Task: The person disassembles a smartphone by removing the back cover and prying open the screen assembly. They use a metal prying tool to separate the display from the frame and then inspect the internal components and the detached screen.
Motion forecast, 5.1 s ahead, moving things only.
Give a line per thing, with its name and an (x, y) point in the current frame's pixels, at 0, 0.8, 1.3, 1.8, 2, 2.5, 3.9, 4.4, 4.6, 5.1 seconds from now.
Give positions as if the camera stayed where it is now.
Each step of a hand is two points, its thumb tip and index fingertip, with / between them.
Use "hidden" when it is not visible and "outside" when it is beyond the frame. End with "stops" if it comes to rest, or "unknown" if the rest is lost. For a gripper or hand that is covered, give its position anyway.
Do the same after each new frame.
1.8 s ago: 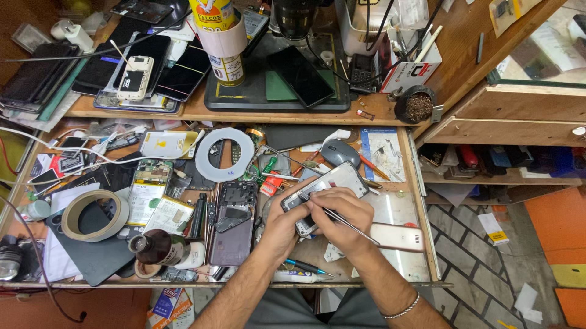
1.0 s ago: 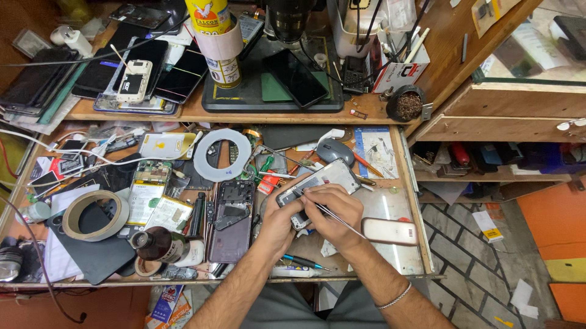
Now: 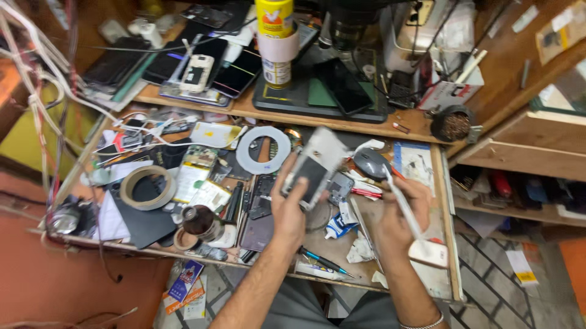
grey opened phone frame: (314, 168) (250, 179) (238, 177) stops
metal tweezers: (403, 203) (333, 185) stops
smartphone with purple lit screen: hidden hidden hidden hidden hidden hidden outside outside outside (46, 113)
left hand: (305, 180)/(297, 156) (294, 185)/(271, 162) (391, 238)/(361, 167) (334, 214)/(339, 199) (325, 208)/(328, 189) (338, 219)/(339, 199) outside outside unknown
right hand: (392, 189)/(397, 182) (356, 206)/(361, 179) (395, 194)/(381, 168) (504, 118)/(486, 95) (476, 114)/(455, 93) (492, 117)/(477, 109) unknown

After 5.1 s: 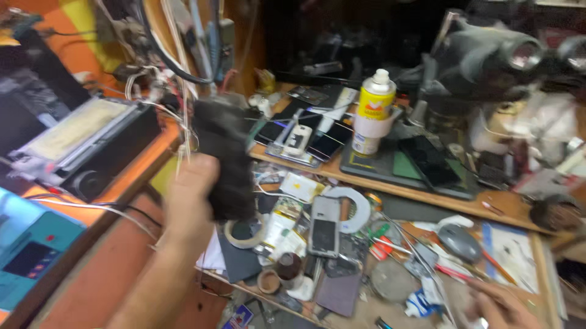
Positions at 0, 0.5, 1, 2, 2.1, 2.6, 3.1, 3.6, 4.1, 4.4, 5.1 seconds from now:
smartphone with purple lit screen: (224, 160) (431, 305) (448, 299) (450, 321) (450, 323) outside outside (444, 328) (429, 296) (425, 283) (441, 273)
clear plastic sheet: hidden outside (516, 297) outside outside outside outside outside outside (494, 323) (488, 315)
left hand: (206, 164)/(211, 163) (429, 300)/(440, 297) (411, 279)/(459, 286) (416, 282)/(486, 305) (413, 286)/(478, 305) (435, 309)/(476, 327) (438, 310)/(477, 322) (433, 301)/(467, 323) (416, 259)/(451, 289) (444, 269)/(447, 258) (452, 297)/(449, 241)
right hand: (475, 288)/(485, 271) (478, 319)/(473, 311) (504, 323)/(529, 293) (544, 322)/(548, 313) (542, 328)/(557, 328) (500, 317)/(507, 293) (498, 324)/(504, 299) (495, 305)/(491, 286) (473, 268)/(471, 259) (463, 260)/(460, 254) (469, 271)/(469, 265)

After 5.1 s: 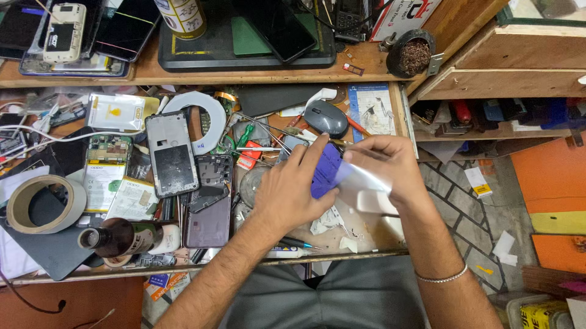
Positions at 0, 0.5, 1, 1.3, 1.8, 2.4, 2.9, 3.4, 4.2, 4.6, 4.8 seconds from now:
smartphone with purple lit screen: (320, 174) (325, 178) (324, 183) (321, 190) (312, 207) (304, 215) (304, 219) (306, 220) (306, 228) (312, 230) (302, 228)
clear plastic sheet: (368, 196) (373, 200) (371, 207) (378, 211) (382, 209) (373, 206) (369, 194) (364, 200) (367, 217) (363, 219) (349, 239)
left hand: (333, 195)/(324, 133) (336, 196)/(326, 139) (337, 197)/(329, 142) (338, 202)/(330, 160) (336, 214)/(323, 192) (328, 221)/(314, 202) (328, 220)/(312, 201) (325, 223)/(308, 200) (329, 230)/(301, 210) (329, 230)/(306, 213) (328, 232)/(301, 215)
right hand: (349, 157)/(349, 150) (348, 158)/(349, 152) (346, 162)/(348, 156) (353, 174)/(354, 163) (343, 195)/(343, 183) (331, 206)/(331, 195) (327, 204)/(327, 195) (322, 207)/(320, 197) (323, 223)/(318, 213) (325, 222)/(323, 211) (329, 221)/(336, 207)

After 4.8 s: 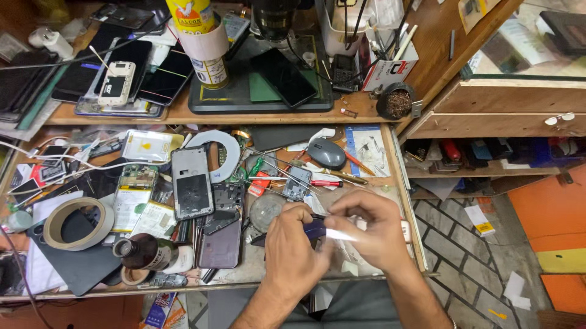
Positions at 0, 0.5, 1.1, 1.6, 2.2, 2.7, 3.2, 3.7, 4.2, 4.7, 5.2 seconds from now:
smartphone with purple lit screen: (307, 230) (315, 237) (312, 239) (315, 215) (325, 214) (325, 224) (319, 195) (296, 199) (301, 205) (302, 208) (302, 210)
clear plastic sheet: (346, 238) (341, 265) (326, 267) (363, 229) (362, 212) (351, 221) (374, 205) (358, 199) (367, 197) (355, 190) (352, 188)
left hand: (329, 236)/(306, 217) (327, 244)/(307, 236) (327, 248)/(309, 237) (332, 225)/(314, 180) (331, 234)/(322, 189) (329, 242)/(327, 192) (241, 147)/(296, 139) (244, 169)/(287, 151) (258, 168)/(297, 157) (269, 169)/(304, 164) (265, 170)/(302, 166)
right hand: (329, 223)/(334, 211) (326, 254)/(336, 239) (328, 243)/(329, 233) (334, 200)/(331, 186) (345, 190)/(340, 184) (340, 201)/(335, 198) (357, 188)/(349, 188) (334, 209)/(331, 204) (330, 205)/(327, 202) (322, 198)/(320, 198) (318, 195)/(315, 193)

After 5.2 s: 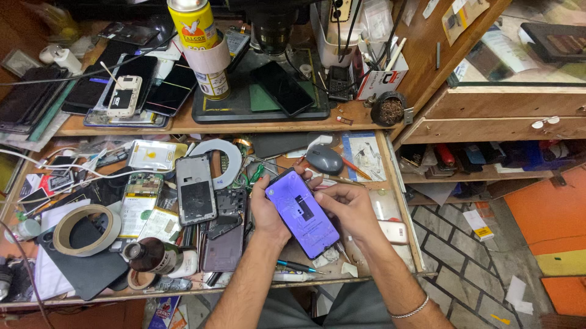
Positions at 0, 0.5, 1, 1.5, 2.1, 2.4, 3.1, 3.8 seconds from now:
smartphone with purple lit screen: (302, 213) (300, 209) (294, 203) (289, 201) (295, 197) (290, 194) (291, 203) (306, 212)
clear plastic sheet: (350, 190) (353, 195) (353, 213) (339, 223) (316, 217) (313, 221) (313, 227) (365, 203)
left hand: (265, 175)/(301, 170) (261, 177)/(294, 166) (251, 177)/(281, 162) (242, 179)/(272, 161) (242, 190)/(268, 165) (242, 191)/(263, 164) (237, 189)/(269, 166) (261, 181)/(295, 169)
right hand: (318, 198)/(315, 196) (327, 204)/(324, 200) (339, 211)/(330, 208) (323, 234)/(325, 208) (307, 224)/(311, 214) (315, 215)/(314, 210) (307, 245)/(311, 213) (345, 205)/(344, 207)

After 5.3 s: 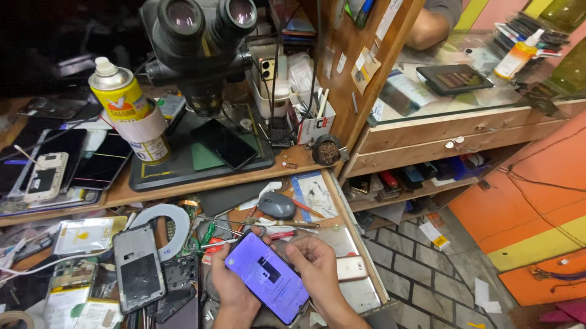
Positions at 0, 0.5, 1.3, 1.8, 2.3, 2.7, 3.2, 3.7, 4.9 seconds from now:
smartphone with purple lit screen: (267, 277) (270, 276) (268, 271) (272, 268) (271, 268) (273, 270) (269, 270) (269, 267) (264, 265)
clear plastic sheet: (307, 239) (300, 244) (301, 235) (308, 229) (304, 230) (307, 230) (320, 243) (317, 241) (304, 239)
right hand: (287, 249)/(288, 253) (283, 255)/(284, 258) (281, 257)/(280, 254) (284, 246)/(284, 247) (286, 245)/(286, 247) (285, 247)/(285, 251) (294, 265)/(296, 266) (299, 258)/(299, 261) (293, 242)/(299, 212)

